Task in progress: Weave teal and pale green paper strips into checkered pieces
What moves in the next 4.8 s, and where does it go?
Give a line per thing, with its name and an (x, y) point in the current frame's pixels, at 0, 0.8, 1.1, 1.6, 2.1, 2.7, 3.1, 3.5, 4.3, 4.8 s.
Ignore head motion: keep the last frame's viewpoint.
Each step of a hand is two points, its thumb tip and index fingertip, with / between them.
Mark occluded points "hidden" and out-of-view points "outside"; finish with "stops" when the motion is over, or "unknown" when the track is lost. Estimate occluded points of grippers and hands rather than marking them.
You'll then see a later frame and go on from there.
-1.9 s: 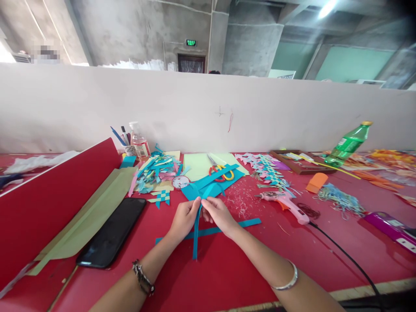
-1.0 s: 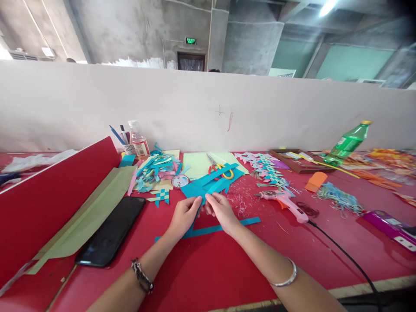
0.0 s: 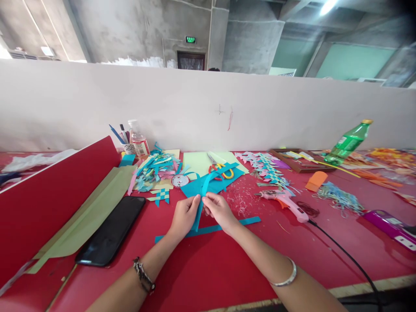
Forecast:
thin curled teal paper strip: (197, 203) (197, 192) (200, 180) (191, 180) (199, 174) (179, 169) (171, 163) (179, 154) (209, 216) (202, 220)
teal paper strip: (202, 196) (206, 186) (212, 180) (214, 182) (207, 182) (213, 175) (206, 173) (195, 201) (208, 220) (196, 225)
left hand: (200, 196)/(201, 212) (200, 196)/(202, 211) (204, 200)/(206, 214) (200, 196)/(202, 212) (200, 197)/(201, 215) (187, 189)/(192, 204) (180, 180)/(186, 186) (178, 182)/(187, 192) (172, 234)/(171, 240) (111, 213)/(114, 206)
right hand: (203, 197)/(208, 208) (203, 198)/(209, 210) (206, 194)/(211, 207) (205, 195)/(210, 208) (201, 199)/(206, 211) (203, 200)/(208, 207) (208, 189)/(207, 186) (192, 207)/(184, 213) (249, 214)/(246, 216) (215, 242)/(206, 223)

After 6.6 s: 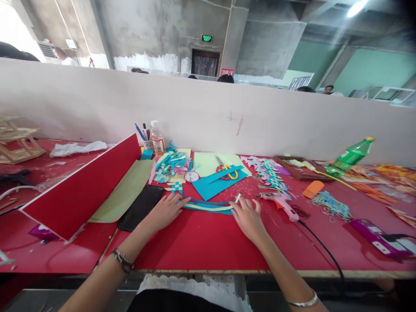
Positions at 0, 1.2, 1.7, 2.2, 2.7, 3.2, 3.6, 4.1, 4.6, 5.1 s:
straight teal paper strip: (216, 212) (227, 212) stops
wide pale green paper strip: (125, 191) (129, 190) (192, 184) (209, 243) (220, 238) (216, 233) (215, 231) (216, 232) stops
left hand: (180, 208)/(190, 198) (112, 205)/(110, 210) (151, 214)/(162, 200) (184, 248)/(195, 243) (184, 242)/(188, 243) (181, 235)/(180, 237) (182, 235)/(179, 236) (185, 238)/(184, 238) (182, 235)/(183, 236) (177, 230)/(181, 230)
right hand: (236, 208)/(231, 203) (246, 212)/(241, 208) (230, 222)/(231, 207) (227, 247)/(222, 243) (218, 243)/(214, 247) (214, 236)/(217, 239) (213, 234)/(217, 238) (204, 238)/(209, 241) (205, 237)/(210, 239) (206, 234)/(210, 238)

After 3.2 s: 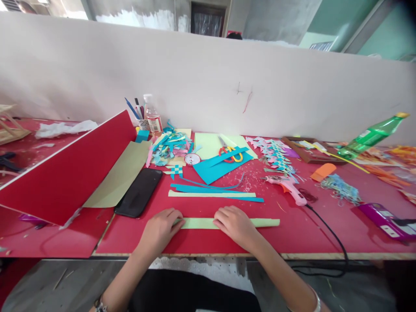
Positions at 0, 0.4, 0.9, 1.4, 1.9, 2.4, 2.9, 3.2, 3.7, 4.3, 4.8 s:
left hand: (181, 220)/(180, 222) (182, 220)/(179, 220) (185, 223)/(184, 223) (182, 220)/(183, 221) (177, 216)/(181, 215) (206, 258)/(208, 226) (201, 263)/(204, 226) (206, 263)/(207, 226) (213, 229)/(212, 225) (208, 223)/(204, 226) (219, 241)/(225, 227)
right hand: (215, 220)/(219, 223) (215, 219)/(219, 222) (206, 223)/(211, 225) (207, 221)/(212, 223) (207, 219)/(211, 222) (206, 219)/(210, 222) (209, 221)/(214, 221) (229, 223)/(233, 222) (225, 225)/(227, 227) (228, 220)/(232, 225) (228, 220)/(232, 223)

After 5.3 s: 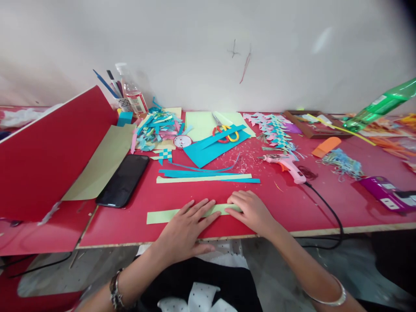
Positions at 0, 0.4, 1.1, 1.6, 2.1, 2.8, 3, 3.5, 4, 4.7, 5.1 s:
wide pale green paper strip: (208, 211) (206, 211) (207, 210) (205, 209) (207, 211) (203, 211) (203, 222) (203, 230) (203, 220) (188, 210) (187, 217)
right hand: (226, 208)/(230, 207) (239, 204)/(242, 207) (244, 206)/(248, 207) (256, 201)/(261, 208) (256, 201)/(261, 208) (256, 202)/(259, 203) (251, 206)/(249, 191) (198, 242)/(189, 229) (202, 220)/(198, 224) (243, 204)/(244, 211) (228, 208)/(222, 202)

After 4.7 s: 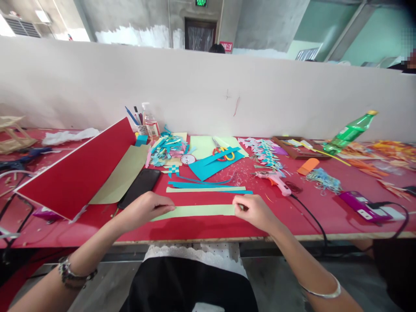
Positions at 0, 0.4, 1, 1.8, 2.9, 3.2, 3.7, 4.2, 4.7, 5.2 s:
wide pale green paper strip: (195, 210) (194, 212) (186, 212) (200, 211) (188, 215) (185, 217) (186, 215) (195, 213) stops
left hand: (173, 209)/(169, 216) (175, 207)/(169, 214) (193, 207)/(187, 212) (201, 217)/(201, 207) unknown
right hand: (238, 207)/(239, 213) (225, 205)/(220, 202) (201, 210)/(207, 220) (216, 209)/(214, 215) (233, 198)/(231, 203) (196, 216)/(197, 219) (210, 210)/(211, 217) (208, 213)/(209, 217) (220, 213)/(220, 218) (212, 214)/(214, 213)

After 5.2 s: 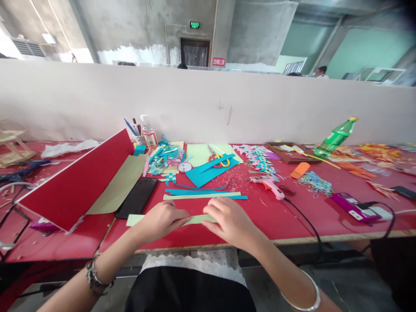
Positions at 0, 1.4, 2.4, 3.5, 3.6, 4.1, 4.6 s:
wide pale green paper strip: (191, 220) (183, 191) (186, 228) (204, 223) (208, 222) (203, 225) (201, 227)
left hand: (188, 217)/(183, 223) (176, 170)/(190, 167) (199, 194)/(194, 206) (195, 171)/(196, 180) (197, 171)/(195, 181) (197, 174)/(195, 184) (198, 175)/(197, 187)
right hand: (207, 218)/(209, 217) (194, 200)/(194, 207) (203, 178)/(211, 180) (197, 173)/(200, 180) (197, 173)/(201, 179) (199, 177)/(204, 183) (199, 176)/(202, 183)

